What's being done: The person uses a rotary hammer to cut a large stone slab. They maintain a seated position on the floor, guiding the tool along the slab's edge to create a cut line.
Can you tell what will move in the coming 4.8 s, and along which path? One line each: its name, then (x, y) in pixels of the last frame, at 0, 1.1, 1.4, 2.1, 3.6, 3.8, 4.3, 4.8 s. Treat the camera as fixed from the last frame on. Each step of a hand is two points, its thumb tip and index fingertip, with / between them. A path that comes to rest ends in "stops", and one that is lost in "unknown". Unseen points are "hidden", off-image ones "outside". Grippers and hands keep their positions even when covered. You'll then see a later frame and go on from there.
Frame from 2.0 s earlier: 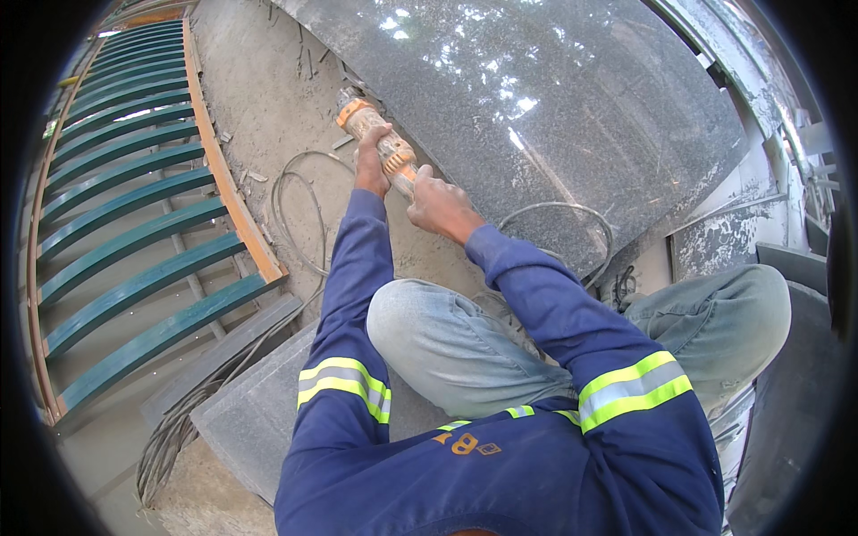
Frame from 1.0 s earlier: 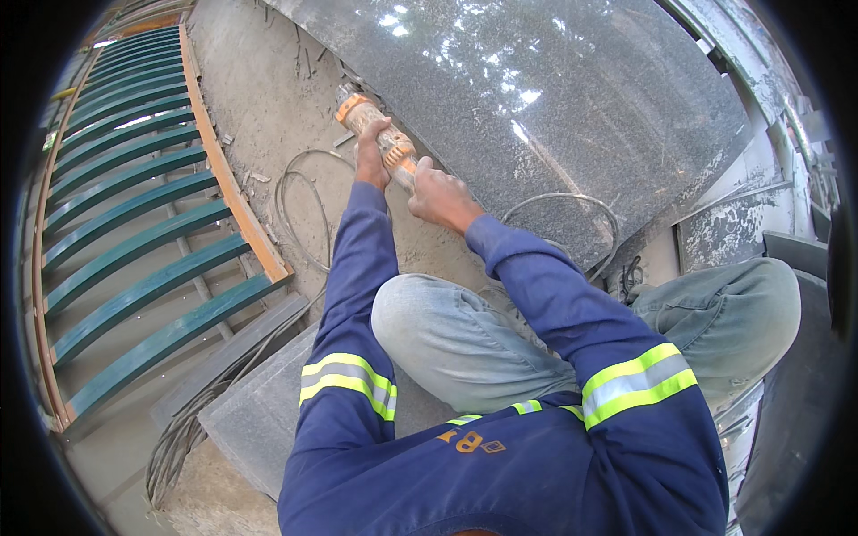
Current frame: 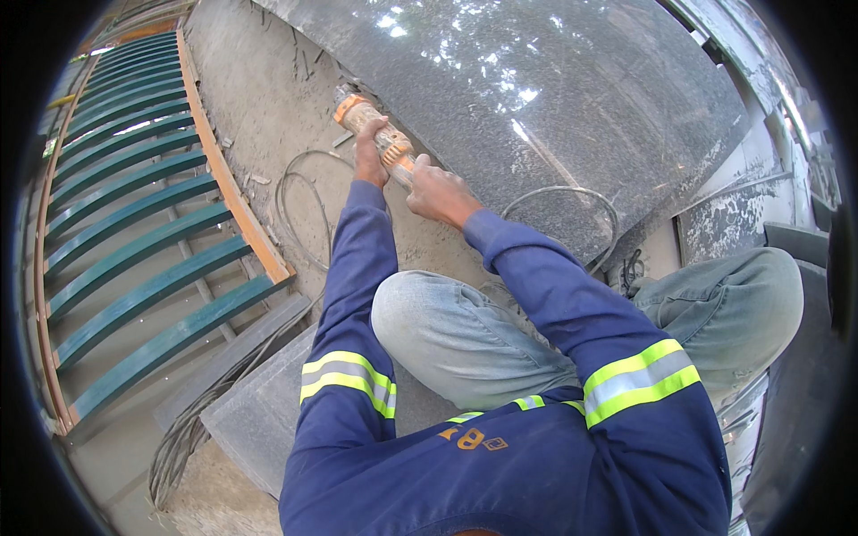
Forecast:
right hand: (420, 192)/(427, 174) (418, 195)/(426, 174) (417, 187)/(424, 169) (427, 202)/(432, 182) (429, 207)/(435, 188) (425, 205)/(432, 184) (421, 191)/(427, 173) (430, 210)/(436, 189)

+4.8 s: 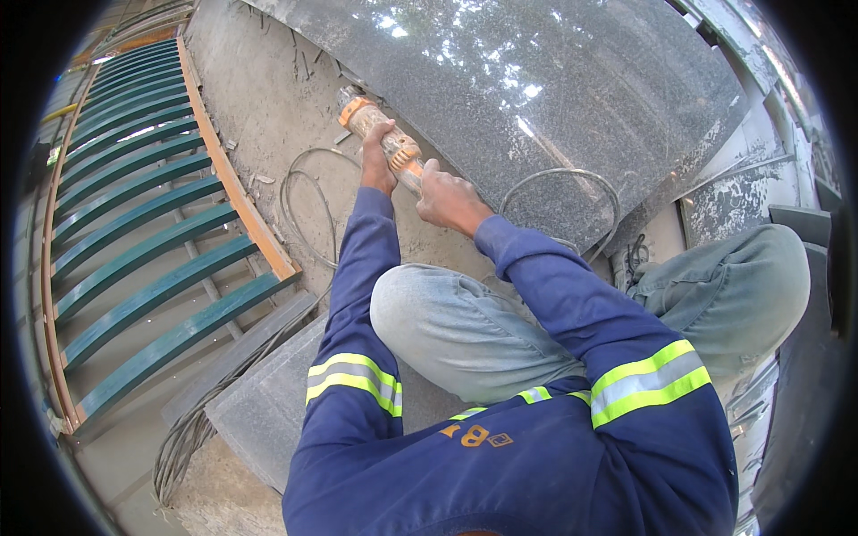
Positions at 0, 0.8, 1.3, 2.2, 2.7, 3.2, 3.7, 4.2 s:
right hand: (429, 200)/(436, 180) (422, 184)/(426, 167) (432, 205)/(439, 184) (427, 190)/(432, 170) (433, 204)/(440, 183) (427, 189)/(432, 171) (433, 206)/(440, 185) (434, 208)/(441, 188)

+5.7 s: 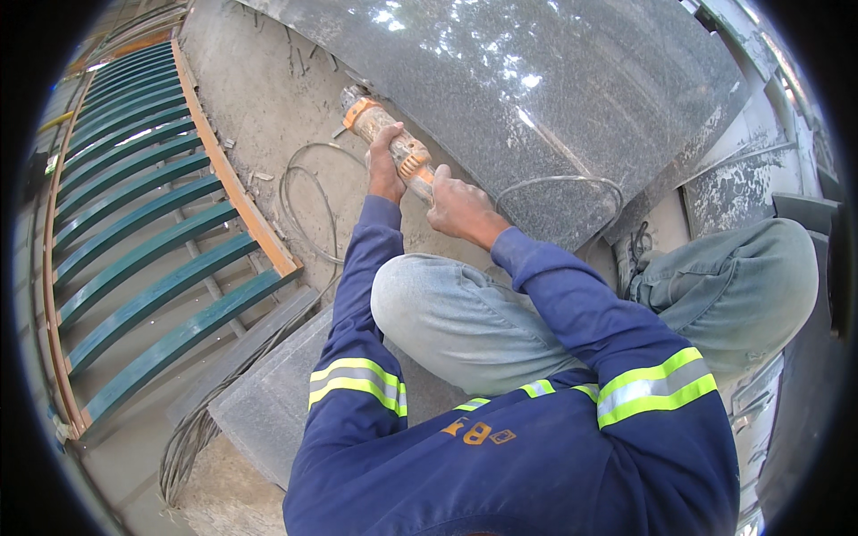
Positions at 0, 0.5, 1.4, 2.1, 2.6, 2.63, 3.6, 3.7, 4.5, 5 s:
dusty orange corded power tool: (394, 141) (391, 137) (384, 126) (394, 140) (389, 132) (389, 132) (395, 140) stops
left hand: (397, 126)/(401, 127) (394, 122)/(399, 123) (388, 112)/(392, 115) (397, 125)/(401, 126) (393, 117)/(397, 120) (393, 116)/(396, 119) (399, 126)/(404, 127) (398, 125)/(401, 126) (395, 120)/(399, 121) (391, 118)/(396, 121)
right hand: (438, 209)/(446, 187) (435, 203)/(442, 180) (428, 184)/(433, 166) (439, 206)/(446, 184) (435, 193)/(440, 174) (435, 191)/(439, 173) (442, 208)/(448, 186) (441, 204)/(445, 184) (436, 196)/(443, 177) (442, 205)/(449, 186)

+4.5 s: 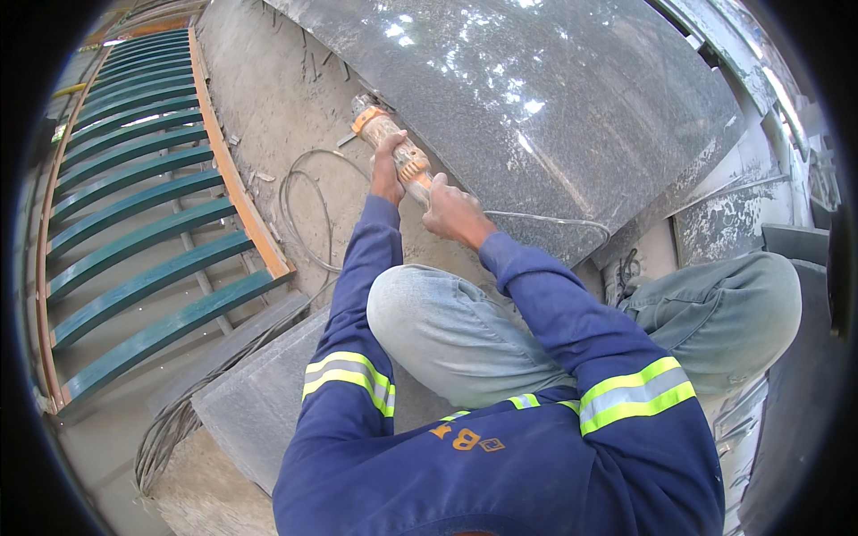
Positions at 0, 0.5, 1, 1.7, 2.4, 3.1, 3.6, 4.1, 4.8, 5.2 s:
dusty orange corded power tool: (398, 147) (401, 152) (401, 155) (395, 151) (399, 157) (400, 155) (403, 162) (399, 150) (407, 165) (404, 159)

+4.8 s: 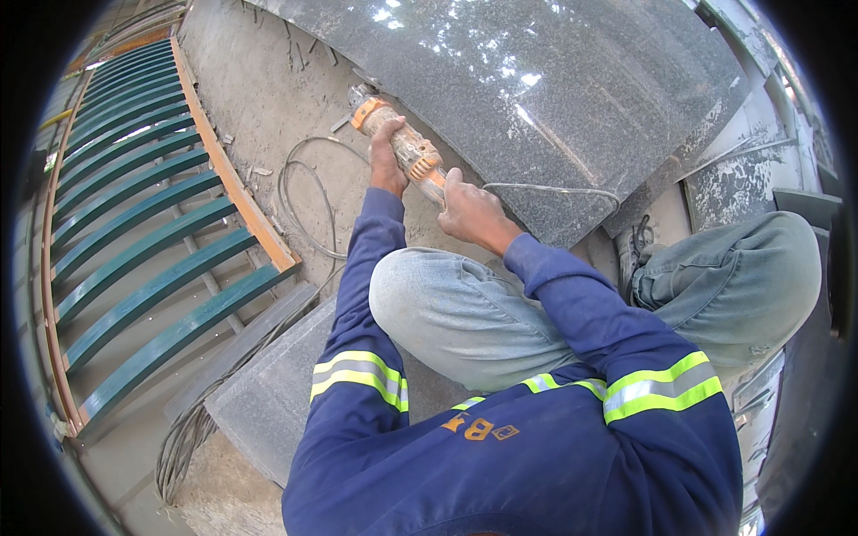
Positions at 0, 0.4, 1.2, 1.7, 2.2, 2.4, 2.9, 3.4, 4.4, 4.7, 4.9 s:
right hand: (451, 212)/(457, 191) (445, 202)/(451, 181) (450, 211)/(458, 190) (447, 205)/(454, 185) (444, 194)/(448, 175) (449, 205)/(455, 185) (451, 214)/(459, 193) (446, 196)/(450, 178) (457, 213)/(461, 194) (452, 208)/(460, 189) (452, 205)/(460, 186)

